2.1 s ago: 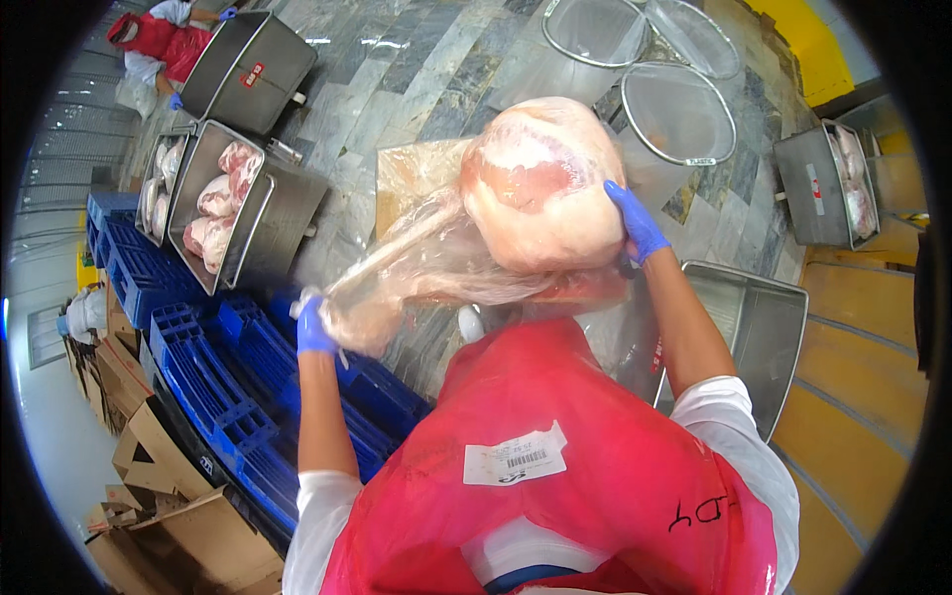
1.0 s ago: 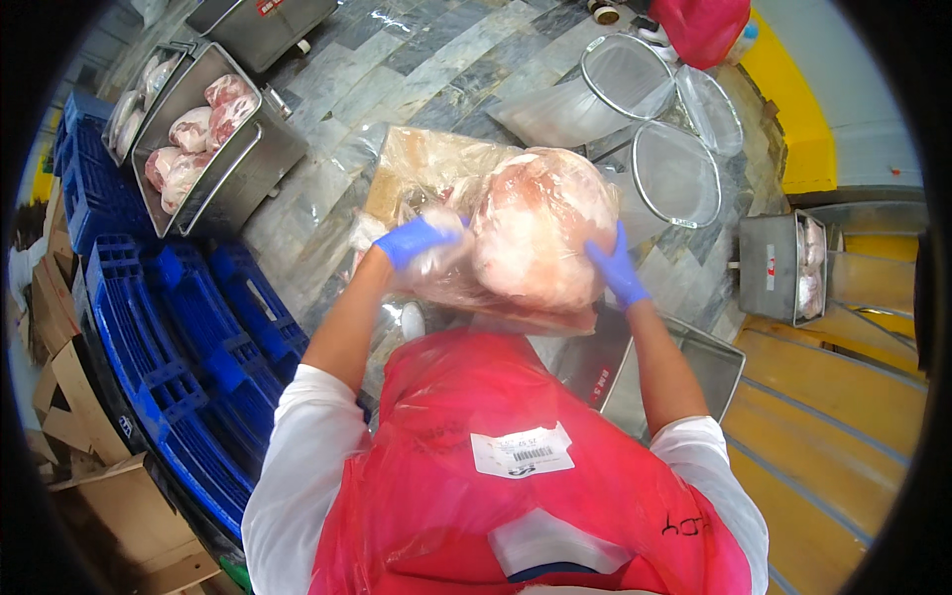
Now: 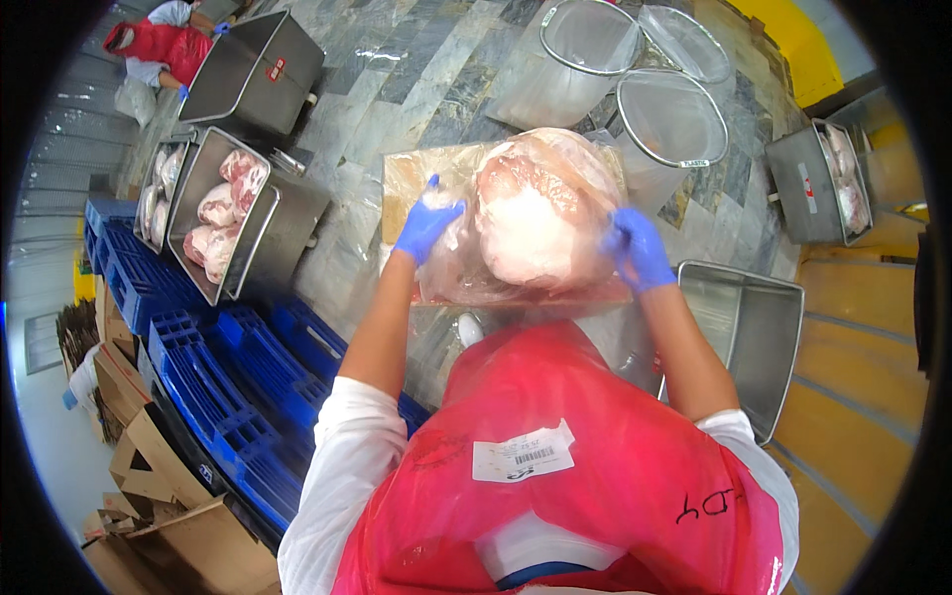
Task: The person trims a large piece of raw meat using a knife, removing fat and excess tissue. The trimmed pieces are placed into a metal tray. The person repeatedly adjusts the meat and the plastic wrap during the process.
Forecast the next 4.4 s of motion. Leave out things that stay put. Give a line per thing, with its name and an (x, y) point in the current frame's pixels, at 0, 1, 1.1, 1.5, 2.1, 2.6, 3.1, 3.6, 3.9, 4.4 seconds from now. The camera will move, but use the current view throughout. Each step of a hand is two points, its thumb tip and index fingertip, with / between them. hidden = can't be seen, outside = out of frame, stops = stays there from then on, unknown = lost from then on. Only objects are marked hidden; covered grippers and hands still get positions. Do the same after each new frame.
large piece of raw meat: (546, 208) (530, 219) (533, 219) (534, 228) (538, 222) (543, 222) (468, 240) (477, 240) (474, 236) (484, 235)
clear plastic wrap: (454, 238) (443, 268) (445, 267) (449, 279) (459, 285) (472, 285) (375, 269) (409, 300) (402, 297) (408, 291)
left hand: (466, 204)/(441, 181) (438, 251)/(438, 243) (442, 252)/(443, 243) (463, 266)/(458, 251) (473, 264)/(469, 249) (478, 252)/(480, 243) (359, 225)/(362, 226) (401, 259)/(407, 251) (402, 268)/(403, 255) (404, 273)/(403, 265)
right hand: (611, 214)/(611, 219) (520, 255)/(523, 245) (508, 262)/(512, 246) (626, 250)/(628, 246) (636, 237)/(627, 243) (623, 241)/(623, 252) (606, 214)/(604, 217) (565, 238)/(573, 232) (563, 275)/(569, 268) (584, 220)/(588, 202)

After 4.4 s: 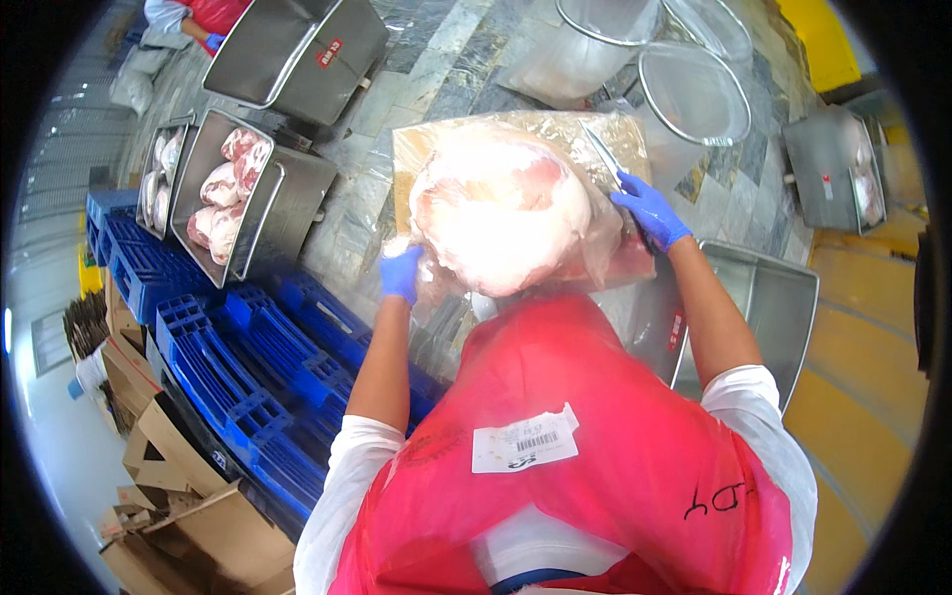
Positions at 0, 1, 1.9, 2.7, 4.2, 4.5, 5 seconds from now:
large piece of raw meat: (500, 208) (530, 206) (534, 229) (522, 223) (507, 189) (495, 190) (500, 201)
clear plastic wrap: (421, 268) (443, 267) (464, 235) (448, 215) (467, 223) (473, 211) (459, 216)
left hand: (416, 248)/(414, 240) (441, 232)/(445, 224) (465, 255)/(466, 242) (425, 208)/(425, 196) (473, 264)/(486, 235) (481, 262)/(486, 237) (438, 239)/(433, 208)
right hand: (605, 196)/(609, 177) (501, 119)/(508, 128) (501, 175)/(507, 172) (523, 216)/(513, 168) (501, 194)/(511, 185) (501, 137)/(503, 146) (527, 167)/(528, 156)

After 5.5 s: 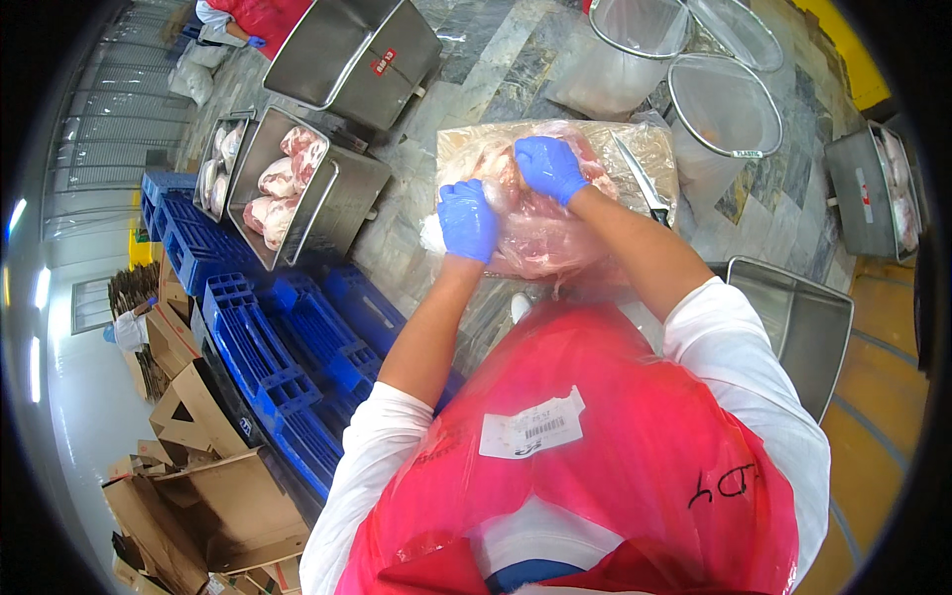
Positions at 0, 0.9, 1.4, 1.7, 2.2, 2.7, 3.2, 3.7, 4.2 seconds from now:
clear plastic wrap: (498, 211) (459, 218) (445, 215) (445, 211) (472, 210) (480, 207) (484, 194) stops
left hand: (485, 199)/(476, 191) (401, 199)/(403, 196) (398, 177)/(399, 166) (390, 198)/(391, 185) (462, 250)/(457, 234) (486, 236)/(464, 205) (496, 234)/(461, 199) (508, 228)/(479, 193) (493, 212)/(472, 186)
right hand: (520, 156)/(520, 158) (611, 172)/(607, 159) (513, 242)/(516, 215) (533, 204)/(535, 206) (512, 205)/(519, 207) (503, 202)/(502, 199) (515, 173)/(516, 177) (516, 175)/(513, 179) (516, 169)/(524, 178)

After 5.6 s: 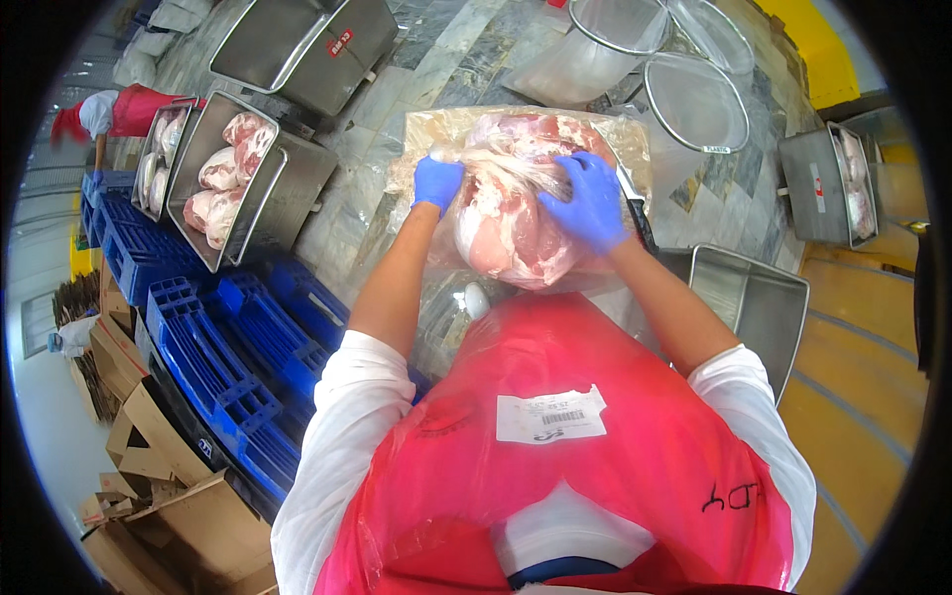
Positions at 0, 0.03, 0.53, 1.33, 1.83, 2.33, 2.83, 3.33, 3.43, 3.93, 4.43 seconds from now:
large piece of raw meat: (531, 196) (530, 197) (510, 184) (524, 179) (528, 181) (533, 179) stops
clear plastic wrap: (472, 171) (471, 171) (462, 229) (466, 198) (458, 196) (479, 212) (494, 213) (480, 211) (477, 205) (468, 206) (467, 216)
black-handled knife: (631, 196) (631, 196) (631, 196) (631, 196) (628, 189) (638, 255) (589, 220) (604, 258) (598, 254) (632, 265) (573, 281)
left hand: (459, 165)/(454, 163) (458, 168)/(454, 167) (472, 225)/(471, 214) (482, 171)/(466, 144) (475, 163)/(451, 138) (488, 177)/(451, 140) (506, 176)/(467, 131) (497, 169)/(466, 127) (493, 168)/(463, 126) (482, 166)/(457, 127) (495, 169)/(475, 118)
right hand: (546, 194)/(559, 159) (549, 198)/(562, 161) (538, 167)/(540, 136) (539, 232)/(539, 181) (627, 234)/(641, 218) (677, 301)/(676, 265) (638, 262)/(630, 235) (619, 307)/(621, 279) (610, 299)/(614, 273) (631, 302)/(639, 278) (610, 341)/(606, 305)

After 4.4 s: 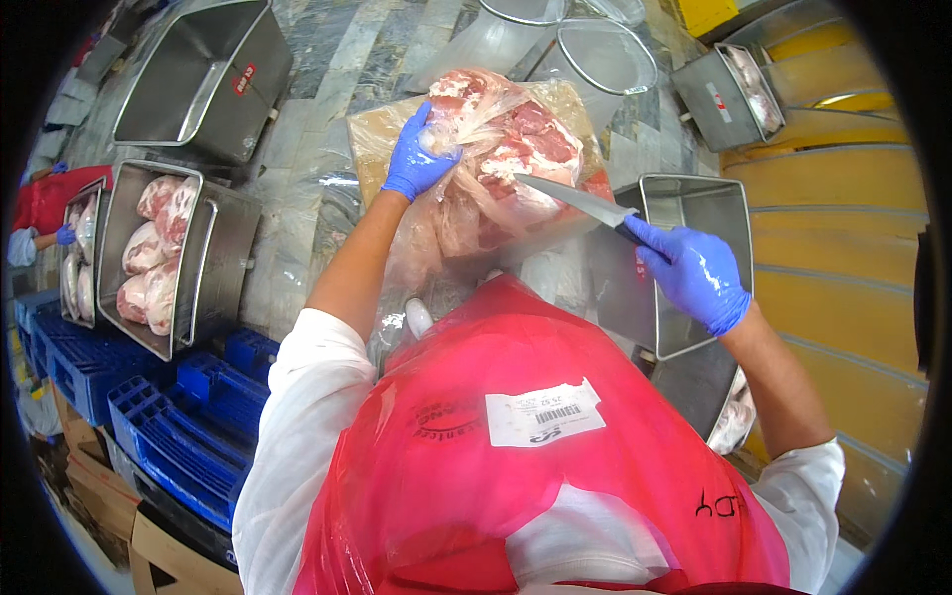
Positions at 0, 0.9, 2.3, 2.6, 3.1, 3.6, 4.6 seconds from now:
large piece of raw meat: (503, 150) (497, 135) (456, 137) (480, 138) (460, 143) (488, 141) (470, 142)
clear plastic wrap: (442, 204) (437, 195) (398, 212) (415, 204) (390, 214) (463, 219) (457, 212)
black-handled knife: (602, 211) (565, 220) (639, 239) (670, 250) (640, 268) (610, 238) (631, 261)
left hand: (460, 150)/(427, 106) (450, 156)/(416, 109) (356, 182)/(346, 173) (392, 116)/(366, 95) (331, 142)/(327, 149) (469, 169)/(489, 134) (530, 221)/(523, 209)
right hand: (647, 254)/(632, 225) (578, 257)/(577, 233) (658, 280)/(657, 252) (672, 292)/(678, 266) (654, 313)/(659, 284) (632, 285)/(631, 255) (631, 301)/(635, 279)

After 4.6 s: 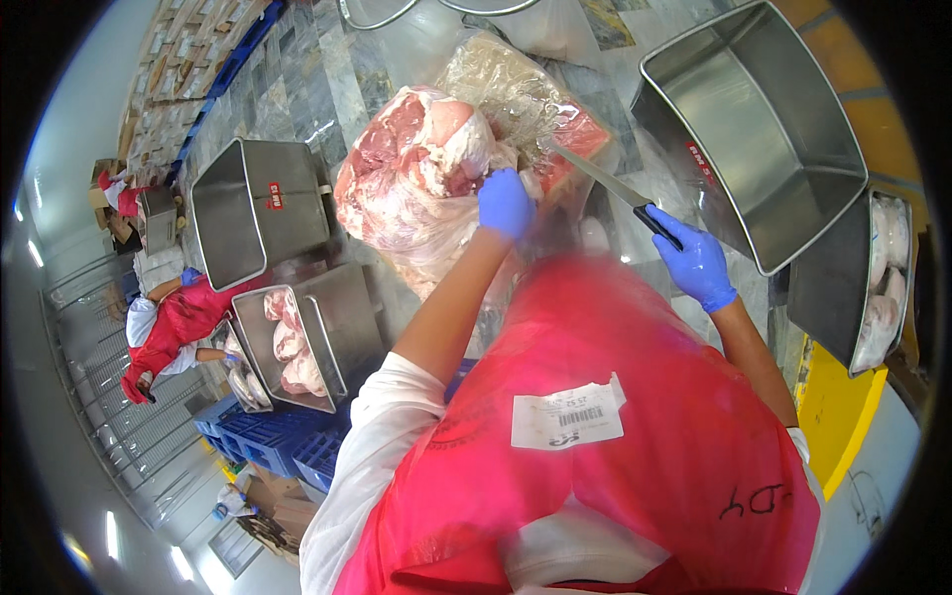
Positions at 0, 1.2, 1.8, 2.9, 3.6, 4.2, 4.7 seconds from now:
large piece of raw meat: (416, 167) (425, 177) (429, 160) (406, 194) (416, 174) stops
clear plastic wrap: (446, 231) (450, 230) (440, 221) (433, 262) (425, 236) (440, 240) (416, 227)
black-handled knife: (626, 195) (615, 186) (564, 199) (522, 143) (537, 163) (542, 164) (555, 163)
left hand: (524, 193)/(512, 184) (547, 189)/(533, 192) (527, 187)/(521, 187) (391, 277)/(388, 266) (433, 268)/(419, 268) (440, 254)/(432, 245) (350, 198)/(337, 195)
right hand: (659, 239)/(653, 208) (665, 220)/(649, 187) (619, 234)/(592, 201) (575, 153)/(549, 135) (583, 190)/(564, 169) (589, 194)/(570, 170) (604, 184)/(583, 161)

